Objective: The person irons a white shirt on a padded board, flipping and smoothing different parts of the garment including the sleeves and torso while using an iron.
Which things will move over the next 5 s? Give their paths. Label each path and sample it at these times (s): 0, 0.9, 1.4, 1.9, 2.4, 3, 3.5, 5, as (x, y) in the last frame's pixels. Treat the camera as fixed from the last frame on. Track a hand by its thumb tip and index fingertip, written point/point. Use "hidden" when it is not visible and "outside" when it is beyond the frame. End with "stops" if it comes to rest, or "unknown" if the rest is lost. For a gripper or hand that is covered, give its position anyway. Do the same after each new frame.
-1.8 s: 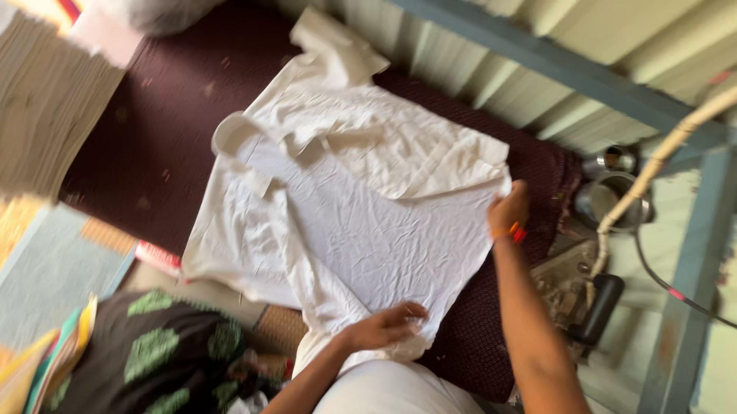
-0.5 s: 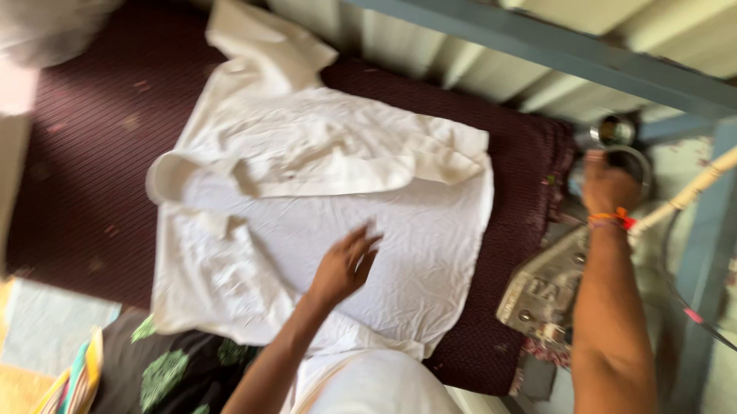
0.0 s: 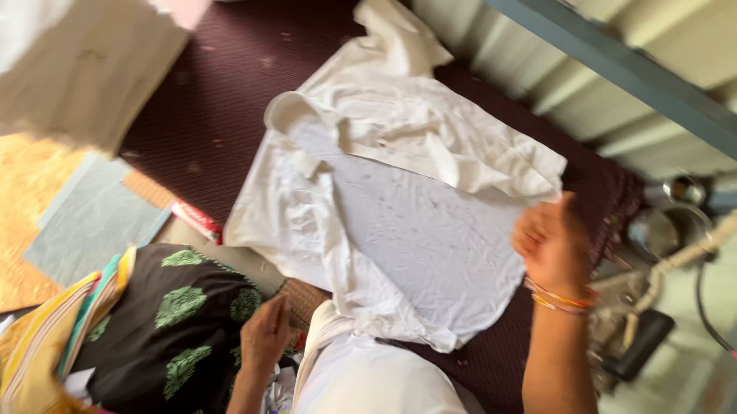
white shirt: (391, 195) (391, 195) (391, 195) (396, 190) (396, 177) (396, 177) (396, 177) (385, 180)
metal iron with black handle: (620, 325) (620, 325) (620, 325) (620, 325) (620, 325) (620, 325) (603, 330) (474, 298)
left hand: (287, 304)/(285, 294) (340, 161)/(328, 135) (384, 221)/(378, 187) (429, 309)/(447, 311) (382, 256)/(391, 233) (381, 256)/(389, 233) (379, 257)/(387, 234) (533, 177)/(561, 156)
right hand: (562, 201)/(542, 234) (515, 247)/(544, 237) (478, 306)/(515, 298) (469, 274)/(507, 263) (610, 383)/(673, 397) (730, 345)/outside (677, 347)/(712, 341) (487, 286)/(493, 291)

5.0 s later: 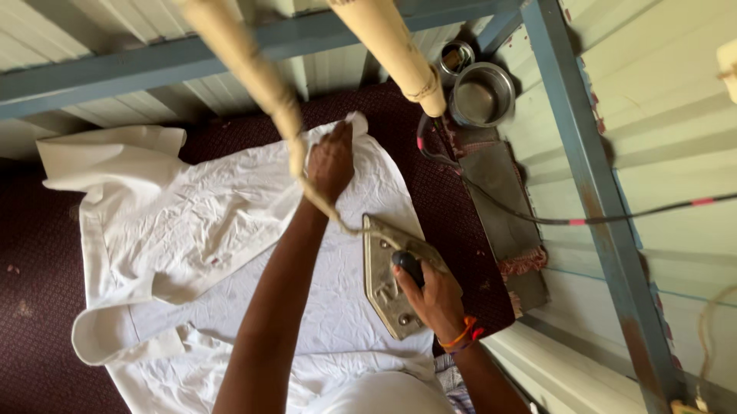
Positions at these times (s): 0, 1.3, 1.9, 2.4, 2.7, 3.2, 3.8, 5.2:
white shirt: (248, 270) (261, 275) (269, 282) (289, 275) (296, 270) (295, 269) (287, 270) (287, 270)
metal iron with black handle: (405, 274) (384, 274) (327, 257) (272, 279) (251, 289) (208, 302) (167, 311) (190, 301)
left hand: (349, 147)/(350, 112) (304, 294)/(284, 275) (177, 262)/(149, 246) (192, 300)/(189, 303) (147, 292)/(146, 283) (113, 319)/(108, 324) outside (183, 306)/(182, 294)
right hand: (398, 273)/(408, 266) (367, 280)/(381, 272) (299, 263)/(318, 250) (233, 286)/(256, 266) (206, 313)/(231, 288) (156, 318)/(183, 293) (253, 272)/(240, 249) (381, 215)/(391, 180)

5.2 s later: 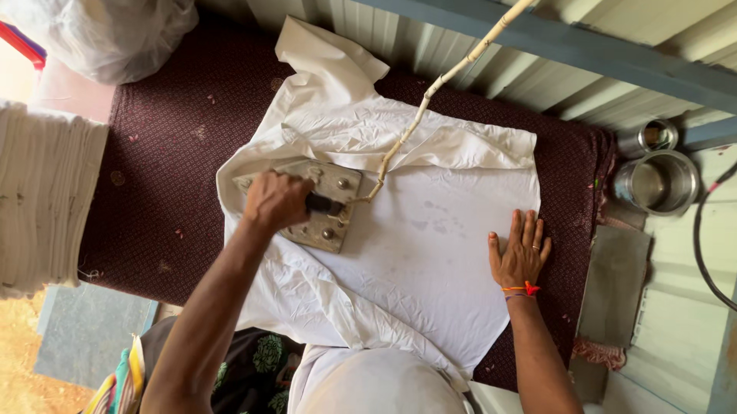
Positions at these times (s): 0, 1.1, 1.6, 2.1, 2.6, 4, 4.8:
white shirt: (380, 224) (366, 220) (369, 217) (374, 219) (366, 217) (365, 228) (375, 214)
metal iron with black handle: (309, 204) (433, 221) (474, 296) (509, 236) (532, 182) stops
left hand: (303, 204)/(306, 195) (405, 299)/(399, 291) (423, 237)/(423, 225) (449, 173)/(464, 135) (376, 346)/(366, 336) (164, 374)/(158, 368) (289, 186)/(283, 186)
right hand: (493, 233)/(520, 209) (428, 198)/(442, 185) (462, 304)/(470, 276) (513, 220)/(527, 215) (423, 280)/(432, 246) (483, 271)/(495, 255) (519, 251)/(530, 250)

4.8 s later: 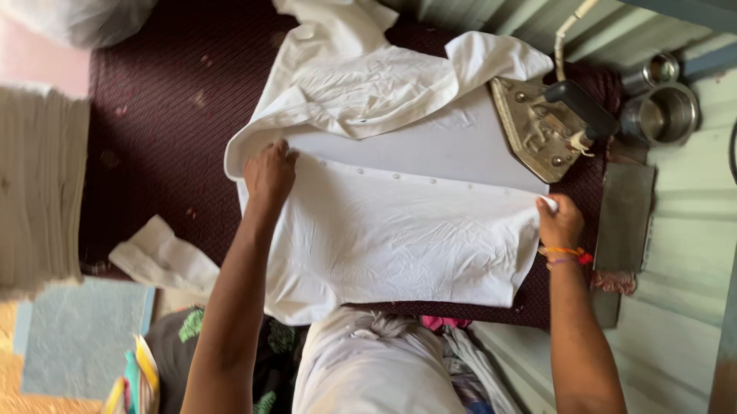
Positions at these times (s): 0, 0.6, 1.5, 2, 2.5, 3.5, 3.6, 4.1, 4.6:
left hand: (296, 154)/(288, 154) (350, 271)/(335, 269) (329, 276)/(327, 276) (379, 272)/(375, 253) (402, 281)/(386, 244) (256, 215)/(248, 221) (269, 213)/(263, 209) (358, 202)/(346, 172) (404, 269)/(389, 236)
right hand: (533, 193)/(543, 191) (520, 251)/(522, 264) (493, 281)/(493, 285) (406, 290)/(406, 271) (404, 268)/(416, 235) (323, 263)/(330, 223) (326, 264)/(333, 224) (426, 227)/(444, 197) (427, 276)/(450, 247)

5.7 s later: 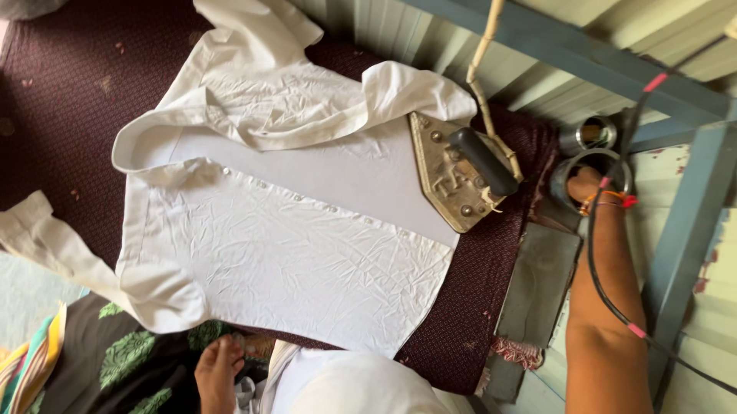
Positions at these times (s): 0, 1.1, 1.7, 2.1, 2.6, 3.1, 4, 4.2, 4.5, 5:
white shirt: (288, 195) (288, 195) (288, 195) (288, 195) (295, 190) (300, 187) (298, 194) stops
left hand: (227, 336)/(231, 333) (190, 291)/(195, 281) (188, 290)/(194, 282) (178, 303)/(191, 307) (174, 319)/(190, 323) (189, 191)/(186, 186) (305, 302)/(299, 264) (310, 272)/(305, 245) (336, 233)/(328, 197) (335, 230)/(327, 193)
right hand: (583, 162)/(577, 166) (339, 232)/(354, 261) (245, 229)/(230, 233) (275, 232)/(265, 236) (220, 274)/(212, 244) (217, 279)/(212, 249) (379, 326)/(402, 306) (422, 312)/(441, 291) (406, 223)/(368, 219) (396, 260)/(420, 232)

